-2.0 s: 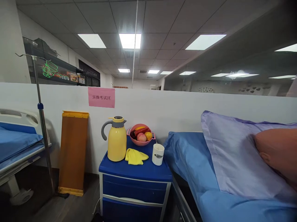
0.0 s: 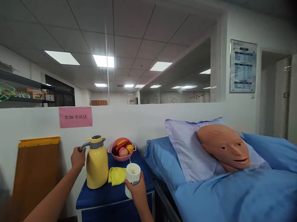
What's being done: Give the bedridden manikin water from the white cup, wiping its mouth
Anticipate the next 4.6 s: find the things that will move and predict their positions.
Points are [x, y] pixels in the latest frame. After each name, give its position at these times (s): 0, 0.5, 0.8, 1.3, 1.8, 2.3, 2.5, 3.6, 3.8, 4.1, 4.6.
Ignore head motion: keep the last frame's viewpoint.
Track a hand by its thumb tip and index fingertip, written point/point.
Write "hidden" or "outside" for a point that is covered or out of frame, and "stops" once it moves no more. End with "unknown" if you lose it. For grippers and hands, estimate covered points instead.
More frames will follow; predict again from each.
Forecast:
yellow thermos jug: [97, 164] [88, 169] [75, 173] [77, 169] [79, 170] [78, 172] [79, 173] [96, 162] stops
white cup with straw: [133, 179] [131, 197] [129, 200] [126, 205] [123, 214] [123, 221] outside [134, 218] [135, 218] [134, 216] [139, 221]
yellow cloth: [117, 176] [117, 176] [117, 176] [117, 176] [117, 176] [117, 176] [117, 176] [117, 176] [117, 176] [117, 176] [121, 171]
left hand: [85, 147]/[83, 149] [93, 141]/[90, 145] [111, 138]/[97, 142] [125, 147]/[111, 147] [124, 154]/[113, 152] [128, 159]/[115, 155] [128, 160]/[117, 156] [92, 140]/[88, 147] [89, 142]/[85, 149] [87, 144]/[85, 148] [124, 185]/[123, 171]
right hand: [127, 180]/[133, 170] [125, 199]/[134, 186] [122, 208]/[132, 189] [118, 214]/[130, 189] outside/[128, 195] outside/[128, 203] outside/[128, 203] [127, 216]/[134, 200] [127, 213]/[135, 201] [125, 210]/[133, 199] [131, 215]/[138, 202]

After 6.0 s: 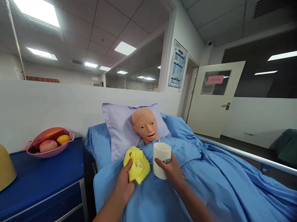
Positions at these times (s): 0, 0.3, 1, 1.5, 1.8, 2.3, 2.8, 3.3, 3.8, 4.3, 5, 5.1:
white cup with straw: [162, 160] [160, 157] [160, 157] [160, 158] [160, 158] [160, 158] [160, 157] [160, 158] [160, 158] [160, 158] [168, 153] [169, 152]
yellow cloth: [137, 164] [141, 155] [139, 158] [139, 160] [139, 159] [139, 159] [139, 160] [140, 160] [139, 161] [139, 161] [145, 139] [153, 130]
left hand: [134, 158]/[136, 156] [138, 152]/[140, 150] [135, 156]/[139, 152] [135, 157]/[140, 153] [136, 157]/[140, 153] [136, 158]/[140, 153] [136, 159]/[140, 154] [136, 158]/[140, 154] [135, 158]/[140, 155] [135, 159]/[140, 154] [148, 144]/[145, 138] [154, 140]/[154, 131]
right hand: [155, 157]/[159, 150] [155, 154]/[157, 149] [156, 154]/[156, 149] [156, 154]/[156, 149] [156, 154]/[156, 148] [156, 154]/[156, 148] [157, 154]/[155, 148] [156, 154]/[156, 149] [157, 154]/[155, 148] [157, 153]/[155, 148] [166, 149]/[167, 144] [167, 148]/[168, 144]

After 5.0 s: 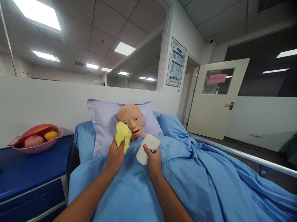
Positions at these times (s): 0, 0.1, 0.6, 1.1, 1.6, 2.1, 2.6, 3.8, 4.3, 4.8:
white cup with straw: [148, 149] [148, 149] [149, 149] [147, 151] [149, 149] [148, 150] [148, 149] [140, 154] stops
yellow cloth: [123, 134] [131, 125] [138, 133] [139, 131] [137, 137] [140, 128] [134, 142] [119, 158] stops
left hand: [125, 139]/[124, 133] [131, 135]/[132, 126] [141, 142]/[146, 136] [138, 135]/[142, 129] [139, 144]/[144, 139] [141, 137]/[146, 133] [133, 147]/[138, 142] [116, 154]/[119, 150] stops
right hand: [144, 145]/[149, 141] [146, 144]/[150, 140] [147, 143]/[151, 139] [146, 143]/[150, 139] [146, 143]/[150, 139] [146, 143]/[150, 139] [143, 145]/[148, 139] [135, 150]/[138, 146] stops

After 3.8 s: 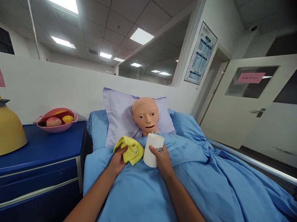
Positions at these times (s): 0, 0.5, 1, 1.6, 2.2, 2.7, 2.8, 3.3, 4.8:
white cup with straw: [154, 150] [153, 150] [153, 150] [153, 150] [153, 150] [153, 150] [153, 149] [155, 150] [160, 148]
yellow cloth: [130, 150] [130, 151] [130, 151] [130, 151] [130, 150] [130, 151] [130, 151] [130, 145] [155, 124]
left hand: [128, 146]/[131, 142] [128, 146]/[131, 142] [128, 147]/[131, 143] [128, 147]/[131, 143] [128, 147]/[131, 143] [129, 147]/[131, 143] [129, 147]/[131, 143] [129, 139]/[128, 136] [153, 129]/[159, 121]
right hand: [149, 146]/[151, 141] [150, 145]/[151, 142] [150, 144]/[151, 142] [150, 144]/[151, 140] [150, 144]/[151, 141] [150, 144]/[151, 141] [150, 144]/[151, 141] [151, 145]/[153, 139] [161, 140]/[161, 135]

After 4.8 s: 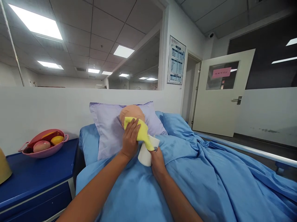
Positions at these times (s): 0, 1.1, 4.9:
white cup with straw: [148, 151] [149, 150] [46, 161]
yellow cloth: [139, 129] [136, 140] [13, 179]
left hand: [138, 135]/[141, 126] [141, 142]/[144, 138] unknown
right hand: [146, 143]/[148, 138] [148, 143]/[148, 139] [45, 174]/[64, 161]

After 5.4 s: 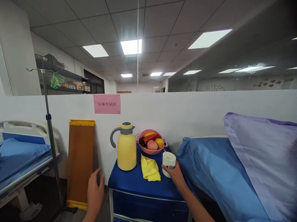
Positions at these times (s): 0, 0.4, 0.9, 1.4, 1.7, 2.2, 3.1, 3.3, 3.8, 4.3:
yellow thermos jug: [127, 149] [126, 149] [126, 152] [130, 175] [138, 171] [146, 167] [156, 142] [154, 143] [152, 144] [152, 146]
white cup with straw: [168, 164] [168, 165] [169, 180] outside outside outside outside outside outside outside
left hand: [104, 176]/[102, 170] [116, 133]/[115, 136] [129, 123]/[125, 131] [180, 145]/[155, 143] [203, 161]/[178, 152] [253, 182]/[213, 165] outside/[265, 157] outside/[263, 159] outside/[255, 163] outside/[253, 167]
right hand: [163, 164]/[169, 158] [163, 166]/[167, 158] [163, 180]/[166, 169] outside/[179, 211] outside/[187, 220] outside outside outside outside outside

